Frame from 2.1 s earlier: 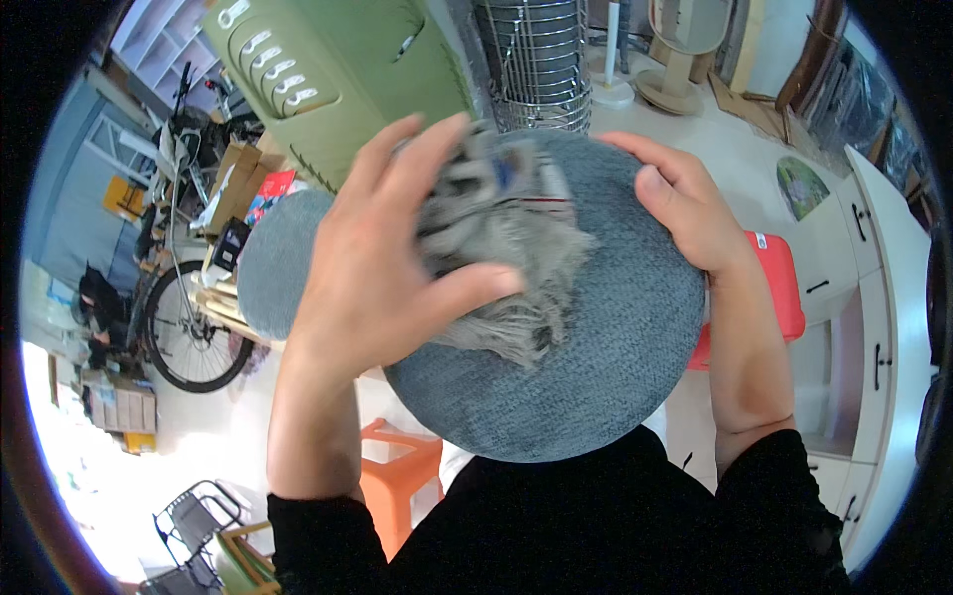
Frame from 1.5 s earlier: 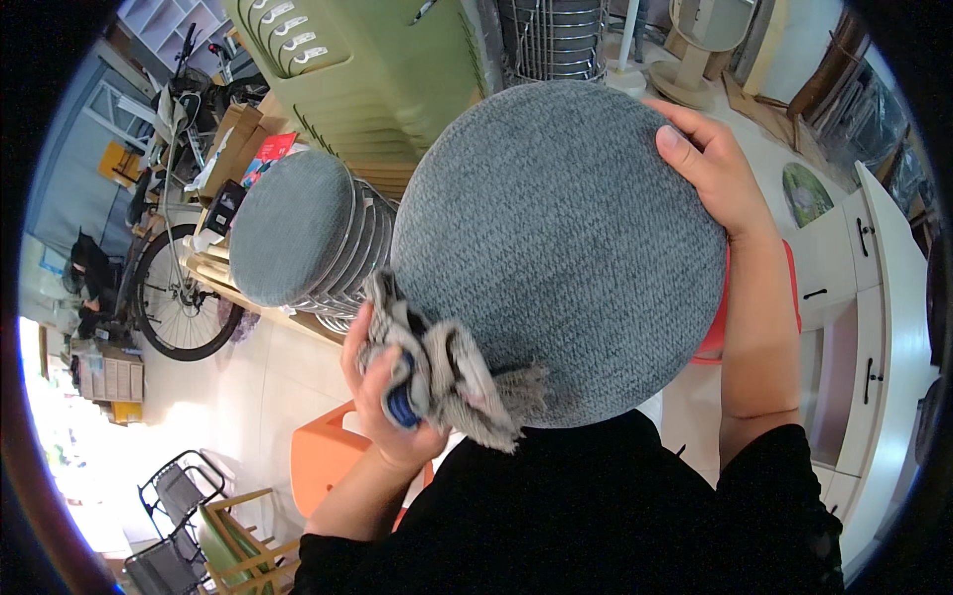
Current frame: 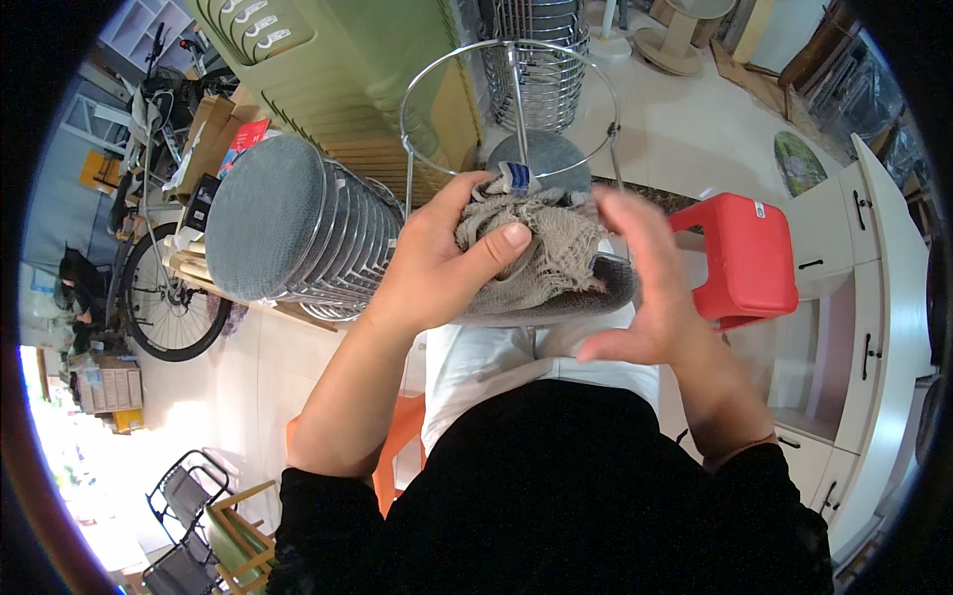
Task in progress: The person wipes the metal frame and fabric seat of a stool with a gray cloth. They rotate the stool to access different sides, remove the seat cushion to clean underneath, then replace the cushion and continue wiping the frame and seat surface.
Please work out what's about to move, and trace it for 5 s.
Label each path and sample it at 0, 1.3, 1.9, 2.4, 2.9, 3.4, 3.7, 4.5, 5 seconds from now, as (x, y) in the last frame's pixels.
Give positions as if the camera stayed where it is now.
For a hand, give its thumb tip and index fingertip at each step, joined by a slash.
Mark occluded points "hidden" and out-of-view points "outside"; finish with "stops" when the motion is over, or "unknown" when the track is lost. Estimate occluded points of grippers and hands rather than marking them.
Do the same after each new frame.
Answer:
chrome stool with gray fabric seat: (529, 245) (548, 271) (524, 225) (522, 187) (521, 175) (528, 178) (525, 181) (514, 223) (508, 221)
gray cloth: (536, 242) (689, 230) (589, 249) (606, 261) (617, 237) (715, 105) (615, 92) (519, 59) (615, 74)
left hand: (526, 232)/(498, 182) (533, 223)/(544, 199) (524, 278)/(515, 268) (557, 287)/(554, 252) (555, 288)/(545, 246) (553, 312)/(547, 263) (554, 304)/(556, 259) (426, 111)/(423, 72) (422, 107)/(417, 69)
right hand: (570, 352)/(592, 204) (733, 253)/(715, 224) (633, 278)/(623, 213) (628, 270)/(586, 211) (660, 252)/(600, 207) (727, 88)/(727, 48) (617, 72)/(611, 51) (549, 51)/(519, 38) (645, 76)/(621, 49)

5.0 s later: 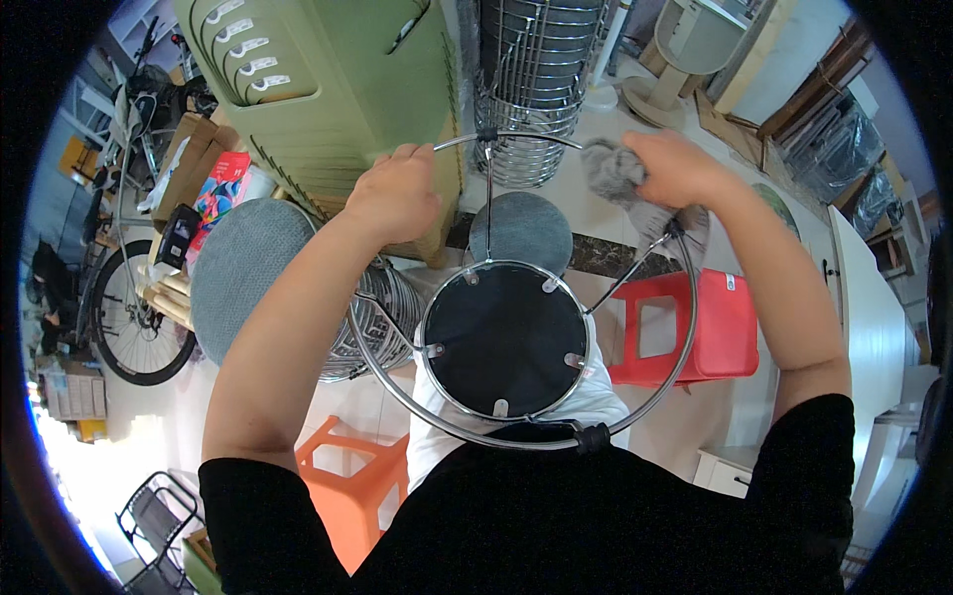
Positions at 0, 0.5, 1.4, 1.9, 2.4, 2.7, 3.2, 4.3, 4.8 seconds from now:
chrome stool with gray fabric seat: (506, 327) (506, 334) (484, 356) (476, 353) (493, 379) (461, 342) (474, 339) (459, 357) (447, 369)
gray cloth: (622, 178) (619, 172) (365, 261) (352, 283) (364, 326) (459, 471) (468, 479) (613, 362) (624, 371)
left hand: (429, 200)/(424, 150) (421, 205)/(414, 151) (380, 342)/(377, 305) (379, 335)/(376, 321) (360, 329)/(367, 297) (329, 307)/(372, 279) (338, 289)/(366, 269) (580, 390)/(566, 368) (581, 391)/(557, 383)
right hand: (651, 185)/(633, 153) (641, 187)/(626, 149) (393, 227)/(339, 227) (383, 263)/(326, 252) (396, 322)/(328, 284) (567, 449)/(470, 471) (550, 454)/(519, 464) (579, 392)/(626, 351) (575, 383)/(598, 334)

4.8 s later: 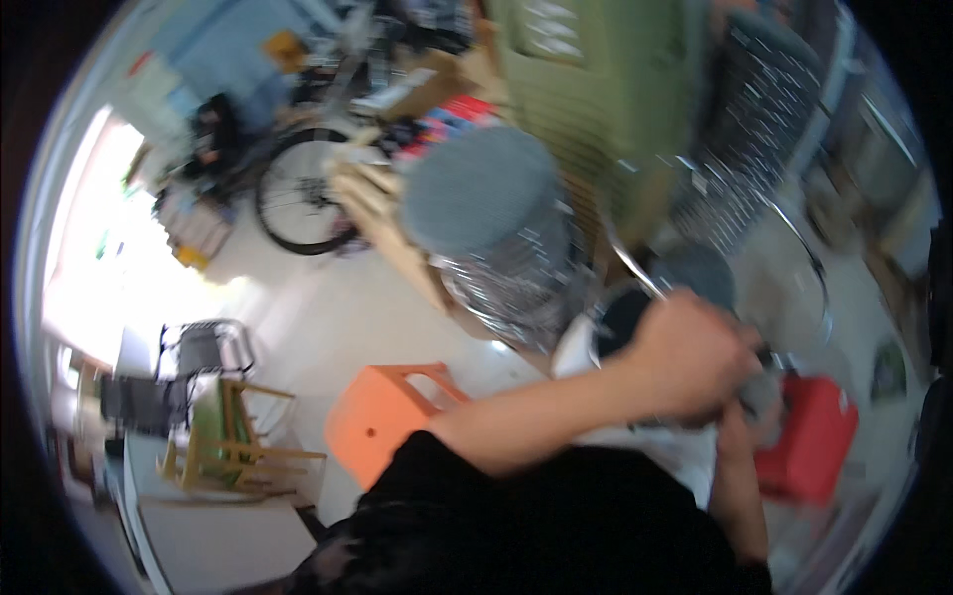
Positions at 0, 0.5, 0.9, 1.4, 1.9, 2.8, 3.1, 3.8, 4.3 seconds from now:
chrome stool with gray fabric seat: (648, 305) (708, 351) (701, 360) (700, 359) (694, 346) (645, 331) (645, 329) (643, 329) (646, 321)
gray cloth: (759, 399) (734, 372) (688, 392) (700, 392) (715, 370) (723, 389) stops
left hand: (743, 368)/(729, 352) (735, 347)/(740, 327) (740, 336)/(741, 318) (742, 344)/(741, 324) (729, 327)/(751, 300) (712, 368)/(718, 359) (716, 367)/(717, 363) (714, 368)/(719, 364) (712, 364)/(718, 354)
right hand: (718, 393)/(751, 358) (701, 388)/(744, 354) (671, 409)/(687, 384) (685, 399)/(705, 372) (700, 381)/(718, 357) (695, 398)/(709, 374) (695, 396)/(707, 377) (690, 400)/(712, 372) (687, 402)/(711, 373)

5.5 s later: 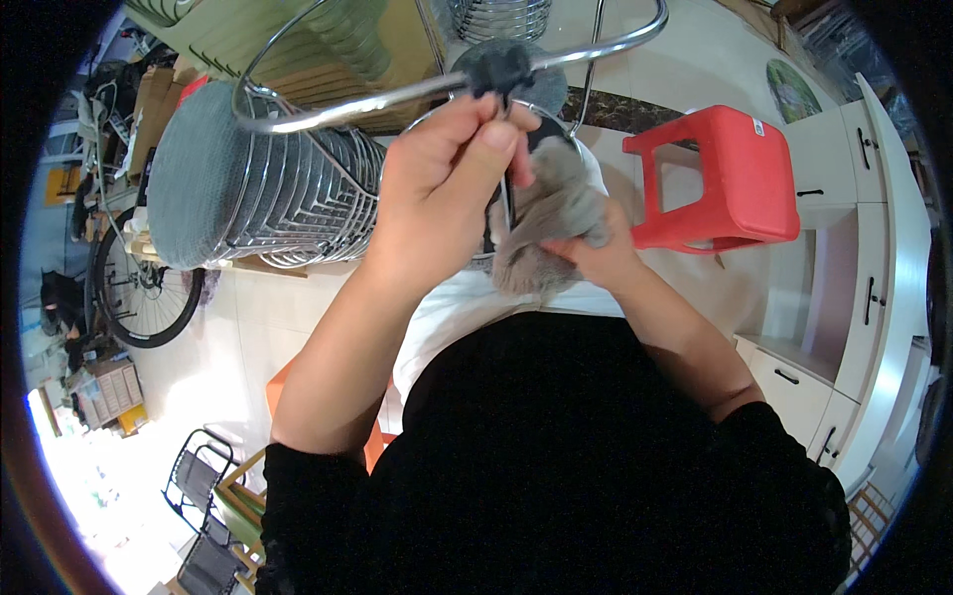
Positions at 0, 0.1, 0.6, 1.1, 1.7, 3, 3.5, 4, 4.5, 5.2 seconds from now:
chrome stool with gray fabric seat: (491, 164) (513, 173) (506, 171) (481, 163) (472, 180) (511, 151) (509, 158) (528, 192) (496, 168) (457, 189)
gray cloth: (546, 213) (631, 187) (685, 126) (639, 121) (631, 183) (604, 219) (615, 201) (623, 176) (679, 143) (638, 178)
left hand: (503, 131)/(531, 132) (475, 157)/(507, 149) (353, 205)/(393, 164) (290, 205)/(342, 157) (200, 247)/(175, 197) (481, 204)/(466, 145) (474, 223)/(452, 170) (458, 191)/(420, 140) (274, 234)/(267, 202) (187, 104)/(206, 123)
right hand: (550, 235)/(554, 190) (648, 174)/(655, 144) (696, 134)/(703, 106) (642, 131)/(640, 94) (614, 216)/(606, 155) (591, 254)/(589, 207) (590, 246)/(591, 194) (609, 195)/(607, 133) (698, 129)/(689, 105) (632, 204)/(643, 155)

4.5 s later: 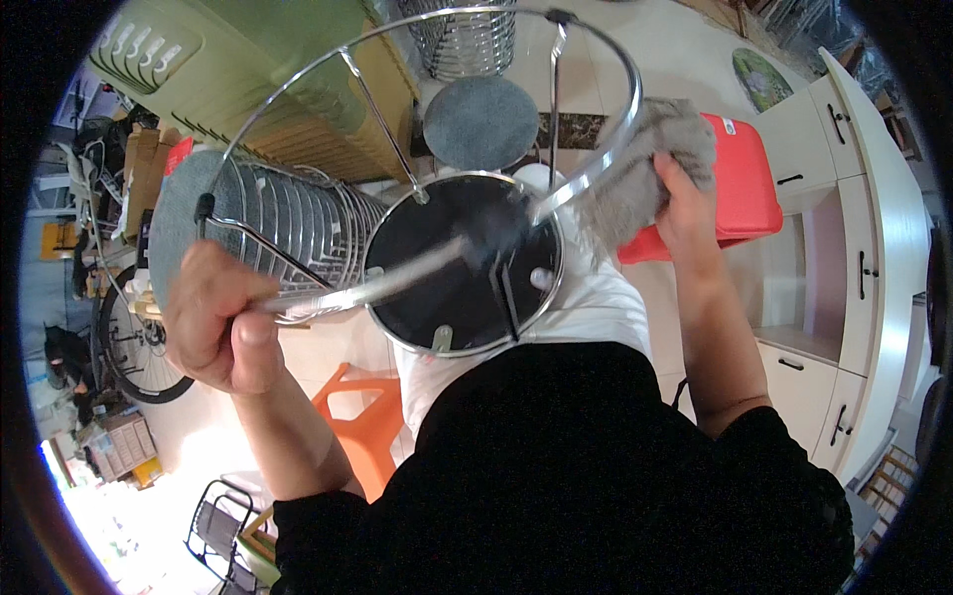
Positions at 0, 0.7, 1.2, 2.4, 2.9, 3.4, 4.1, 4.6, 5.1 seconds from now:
chrome stool with gray fabric seat: (459, 238) (437, 243) (471, 278) (434, 294) (365, 262) (327, 242) (311, 253) (342, 245) (376, 249)
gray cloth: (643, 167) (605, 211) (594, 167) (591, 178) (595, 197) (560, 229) (545, 202) (618, 178) (517, 87)
left hand: (280, 321)/(268, 285) (181, 186)/(200, 203) (455, 256)/(424, 216) (415, 305)/(382, 279) (431, 353)/(396, 330) (363, 334)/(335, 322) (349, 354)/(322, 340) (346, 367)/(322, 351) (327, 433)/(286, 389)
right hand: (659, 151)/(650, 126) (602, 236)/(607, 187) (596, 188)/(570, 137) (568, 223)/(566, 161) (584, 281)/(575, 183) (563, 291)/(559, 219) (517, 271)/(509, 174) (619, 178)/(616, 133) (513, 60)/(506, 41)

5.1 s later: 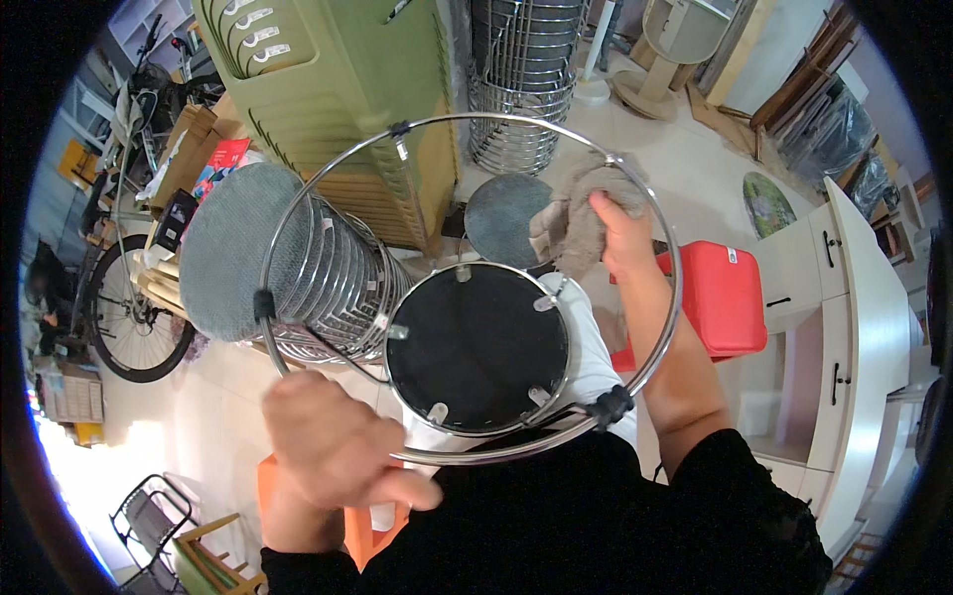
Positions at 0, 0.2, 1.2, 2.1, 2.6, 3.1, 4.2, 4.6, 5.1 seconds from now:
chrome stool with gray fabric seat: (476, 330) (499, 310) (543, 283) (550, 288) (555, 298) (548, 298) (514, 303) (506, 307) (505, 311)
gray cloth: (588, 216) (630, 228) (604, 320) (604, 295) (630, 265) (702, 267) (669, 249) (720, 238) (622, 165)
left hand: (441, 474)/(384, 432) (285, 314)/(294, 329) (569, 329)/(578, 310) (569, 327)/(576, 306) (563, 345)/(573, 323) (564, 351)/(569, 329) (564, 362)/(572, 344) (569, 366)/(571, 347) (572, 383)/(579, 375)
right hand: (592, 193)/(588, 173) (637, 215)/(639, 188) (590, 319)/(601, 303) (591, 308)/(605, 279) (620, 272)/(631, 251) (670, 296)/(687, 260) (649, 272)/(691, 230) (706, 247)/(732, 209) (624, 166)/(616, 123)

